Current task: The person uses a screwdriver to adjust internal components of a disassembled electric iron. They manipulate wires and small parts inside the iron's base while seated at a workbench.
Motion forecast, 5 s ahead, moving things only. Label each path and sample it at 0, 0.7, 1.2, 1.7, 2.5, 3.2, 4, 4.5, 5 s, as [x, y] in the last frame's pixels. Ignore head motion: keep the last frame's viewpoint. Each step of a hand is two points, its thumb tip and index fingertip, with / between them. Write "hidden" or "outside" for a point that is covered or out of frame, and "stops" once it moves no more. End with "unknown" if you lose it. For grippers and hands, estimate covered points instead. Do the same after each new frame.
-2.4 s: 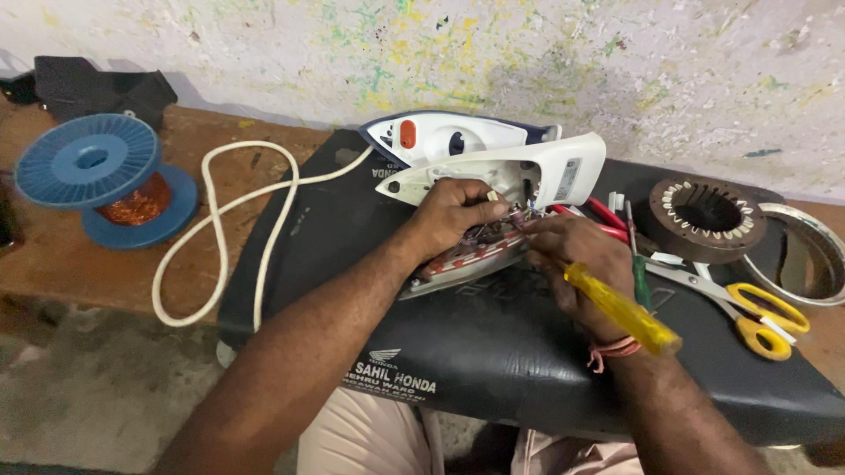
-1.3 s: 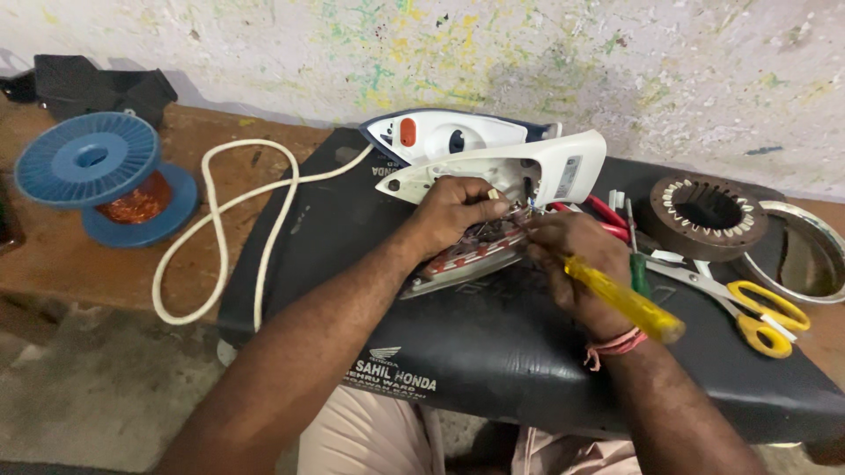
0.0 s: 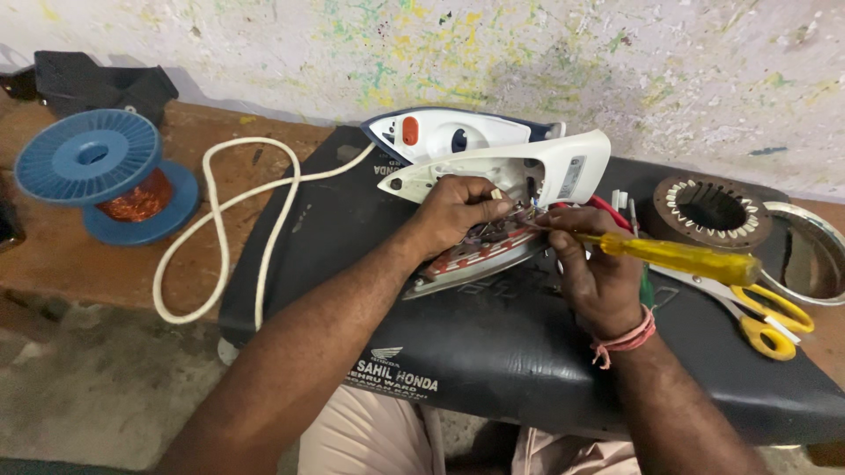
yellow-handled screwdriver: [636, 248] [626, 184] [598, 156] [687, 235] [606, 277] stops
left hand: [507, 209]/[511, 207] [510, 210]/[510, 212] [508, 210]/[506, 211] [510, 210]/[507, 212] [508, 204]/[505, 210] [499, 190]/[496, 199] [504, 196]/[501, 201] [507, 196]/[500, 202] [500, 191]/[508, 192]
right hand: [556, 231]/[554, 221] [548, 202]/[544, 202] [535, 199]/[541, 199] [614, 201]/[610, 184] [546, 252]/[567, 216] stops

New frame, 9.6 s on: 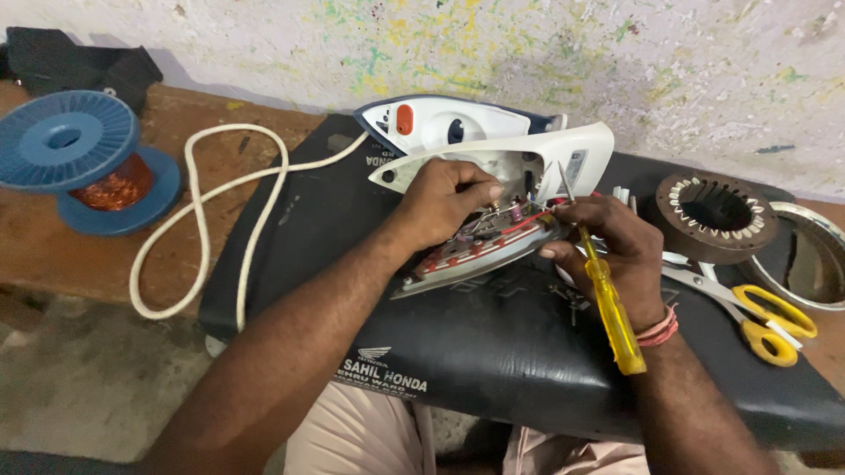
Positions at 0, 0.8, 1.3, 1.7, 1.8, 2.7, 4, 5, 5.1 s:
yellow-handled screwdriver: [602, 280] [604, 280] [603, 280] [603, 280] [603, 279] [603, 280] [732, 311] [615, 278] [616, 283]
left hand: [498, 192]/[495, 194] [496, 192]/[502, 192] [500, 193]/[493, 195] [497, 194]/[506, 193] [496, 194]/[506, 194] [500, 196]/[495, 197] [502, 287]/[492, 222] [499, 291]/[490, 226] [498, 290]/[488, 232]
right hand: [538, 252]/[563, 215] [540, 252]/[563, 216] [540, 252]/[564, 218] [540, 252]/[563, 216] [541, 253]/[564, 216] [541, 253]/[564, 217] [620, 272]/[616, 258] [541, 253]/[544, 239] [539, 255]/[545, 239]

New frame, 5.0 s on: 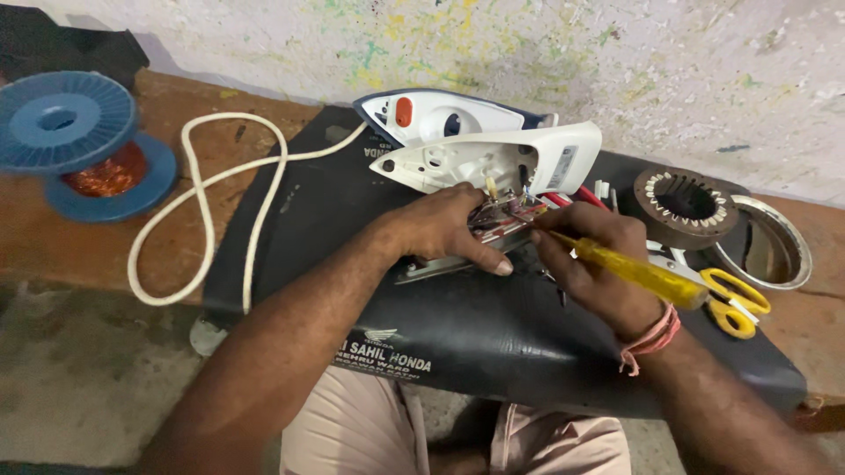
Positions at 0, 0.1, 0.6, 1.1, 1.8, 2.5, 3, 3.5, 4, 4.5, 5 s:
yellow-handled screwdriver: [607, 257] [609, 261] [604, 268] [598, 270] [668, 280] [566, 264] stops
left hand: [499, 275]/[485, 216] [498, 274]/[483, 221] [498, 273]/[483, 218] [499, 272]/[481, 220] [496, 267]/[493, 216] [495, 173]/[491, 173] [491, 175]/[492, 176] [497, 177]/[492, 175] [491, 182]/[493, 181] [502, 180]/[497, 174] [497, 185]/[493, 185]
right hand: [539, 237]/[542, 224] [538, 239]/[543, 224] [537, 243]/[536, 225] [535, 242]/[535, 225] [626, 212]/[618, 197] [547, 233]/[556, 211] stops

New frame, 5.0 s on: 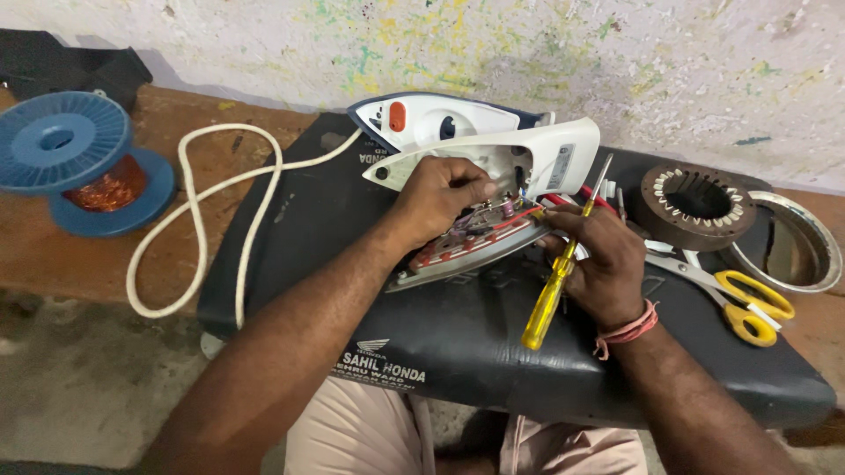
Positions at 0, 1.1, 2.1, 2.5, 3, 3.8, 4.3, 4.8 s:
yellow-handled screwdriver: [558, 272] [559, 273] [592, 289] [645, 295] [672, 275] [668, 291] [688, 313] [698, 314]
metal iron soleplate with thermostat: [471, 241] [471, 242] [479, 257] [488, 257] [489, 264] [491, 260] [477, 247] [483, 244]
white plastic iron cover: [495, 153] [495, 153] [495, 153] [504, 182] [506, 200] [517, 197] stops
blue and white iron body: [446, 119] [446, 119] [446, 119] [459, 140] [465, 145] [477, 146] [489, 138] [490, 134]
left hand: [492, 190]/[489, 190] [485, 183]/[488, 182] [486, 250]/[475, 206] [488, 309]/[478, 205] [471, 312]/[479, 221] [478, 299]/[473, 227] [456, 267]/[460, 219] [458, 274]/[457, 221]
right hand: [541, 240]/[550, 216] [540, 239]/[551, 216] [548, 259]/[556, 236] [610, 246]/[592, 238] [641, 247]/[655, 234] [653, 252]/[648, 231] [607, 312]/[594, 322] [584, 278]/[585, 276]

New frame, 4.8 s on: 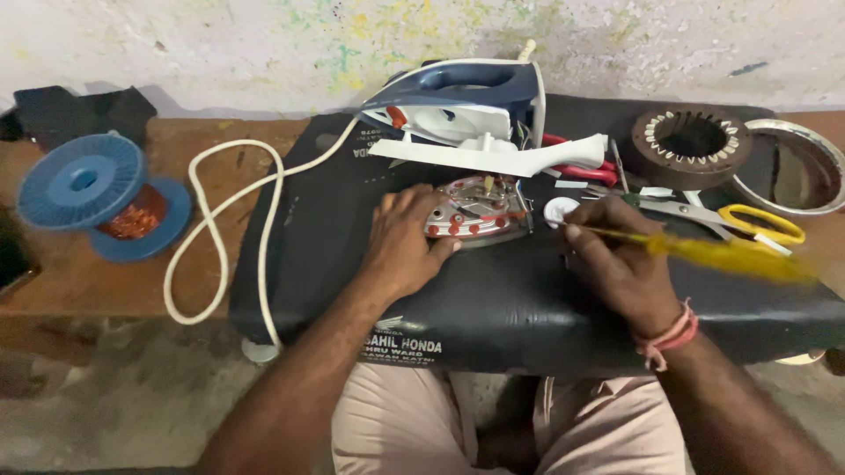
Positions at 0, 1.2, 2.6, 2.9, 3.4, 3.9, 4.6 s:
yellow-handled screwdriver: [687, 248] [656, 281] [565, 221] [561, 221] [565, 215] [575, 214] [582, 213]
left hand: [453, 245]/[445, 194] [458, 250]/[443, 190] [444, 252]/[441, 192] [446, 252]/[443, 194] [448, 252]/[445, 193] [441, 248]/[443, 193] [405, 217]/[434, 185]
right hand: [571, 230]/[573, 228] [596, 226]/[552, 222] [482, 235]/[485, 227] [480, 235]/[483, 228] [482, 232]/[483, 224] [486, 226]/[490, 226] [489, 224]/[493, 223]

